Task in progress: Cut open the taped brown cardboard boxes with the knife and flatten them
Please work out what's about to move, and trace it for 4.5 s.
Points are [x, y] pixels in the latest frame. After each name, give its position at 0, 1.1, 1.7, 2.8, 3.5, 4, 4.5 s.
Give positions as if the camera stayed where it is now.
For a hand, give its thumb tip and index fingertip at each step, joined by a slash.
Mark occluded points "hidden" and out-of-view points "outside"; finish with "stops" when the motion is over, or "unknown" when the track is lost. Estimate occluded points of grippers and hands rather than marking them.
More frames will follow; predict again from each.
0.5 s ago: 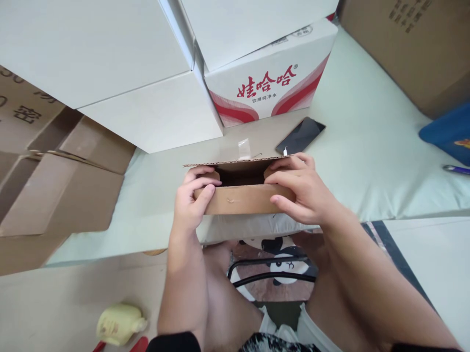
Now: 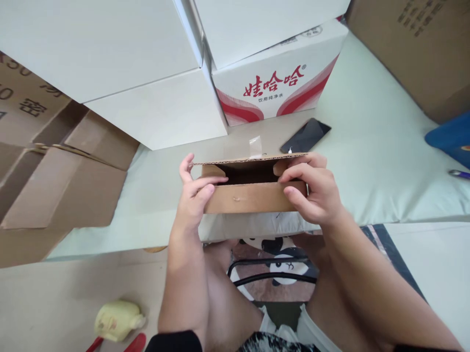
brown cardboard box with clear tape: [250, 186] [253, 188] [261, 182] [233, 173] [234, 174] [232, 176] [227, 177]
small white knife: hidden hidden hidden [291, 161] [292, 173] [302, 161] [289, 172]
left hand: [214, 186]/[219, 182] [198, 205]/[216, 199] [220, 213]/[199, 195] [191, 180]/[166, 182] [183, 177]/[168, 182] [170, 172]/[165, 181] [154, 171]/[170, 177]
right hand: [283, 187]/[281, 187] [300, 195]/[279, 182] [338, 162]/[319, 162] [287, 178]/[284, 178] [287, 179]/[288, 181] [283, 166]/[291, 172] [274, 184]/[271, 170]

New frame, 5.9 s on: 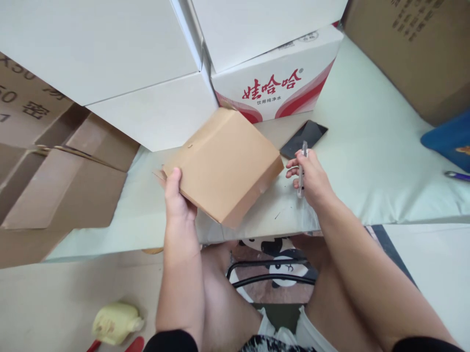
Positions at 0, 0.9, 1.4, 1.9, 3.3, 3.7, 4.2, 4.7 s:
brown cardboard box with clear tape: [224, 168] [223, 163] [225, 164] [224, 164] [265, 164] stops
small white knife: [302, 170] [292, 162] [289, 163] [279, 174] hidden hidden hidden hidden
left hand: [175, 167]/[182, 161] [165, 166]/[181, 162] [166, 166]/[183, 166] [165, 167]/[182, 166] [229, 199]/[221, 161] [228, 190]/[214, 156] [229, 193]/[217, 157] [233, 194]/[222, 159]
right hand: [294, 152]/[296, 156] [278, 165]/[277, 162] [286, 172]/[277, 164] [285, 169]/[283, 158] [281, 168]/[283, 158] [285, 167]/[284, 156] [287, 167]/[286, 160] [287, 167]/[287, 159]

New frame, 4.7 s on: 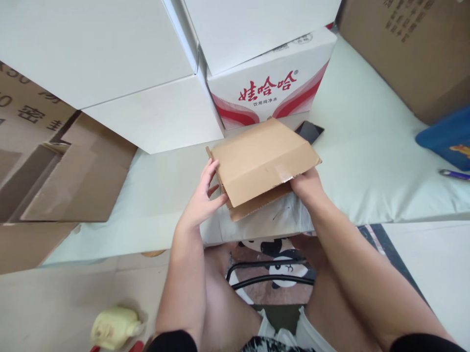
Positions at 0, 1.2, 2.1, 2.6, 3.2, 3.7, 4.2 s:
brown cardboard box with clear tape: [264, 166] [262, 166] [260, 163] [259, 164] [259, 156] [275, 150] [274, 143]
left hand: [230, 196]/[219, 161] [236, 192]/[222, 167] [245, 212]/[223, 162] [246, 192]/[211, 159] [238, 191]/[212, 159] [241, 199]/[247, 177] [255, 205]/[251, 175]
right hand: [285, 168]/[284, 159] [279, 168]/[278, 157] [274, 166]/[277, 158] [276, 167]/[277, 158] [284, 163]/[283, 150] [315, 147]/[289, 146] [291, 156]/[293, 151]

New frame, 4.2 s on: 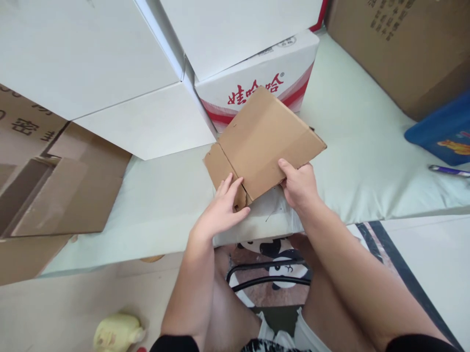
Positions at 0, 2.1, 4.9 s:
brown cardboard box with clear tape: [263, 147] [462, 4] hidden
right hand: [279, 159]/[282, 154] [423, 107]/[417, 105] unknown

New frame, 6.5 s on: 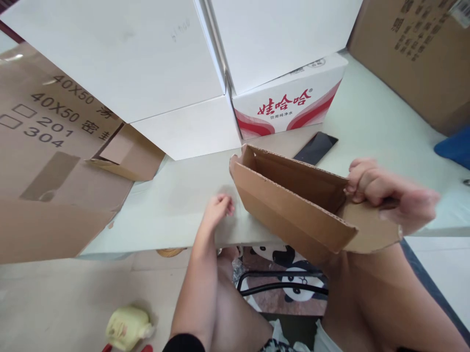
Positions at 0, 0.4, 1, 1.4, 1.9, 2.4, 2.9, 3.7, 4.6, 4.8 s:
plain brown cardboard box: [297, 205] [281, 192] [257, 186] [255, 188] [254, 192] [257, 188] stops
left hand: [234, 197]/[237, 205] [222, 188]/[238, 177] [204, 197]/[212, 187] [206, 199]/[211, 177] [196, 195]/[221, 176] [220, 189]/[229, 176] [226, 185]/[218, 171] [226, 184]/[223, 175] stops
right hand: [431, 189]/[381, 210] [363, 171]/[340, 174] [298, 197]/[283, 185] [312, 204]/[266, 199] [279, 220]/[271, 226] [287, 219]/[270, 206] [281, 190]/[291, 160] [284, 187]/[277, 184] stops

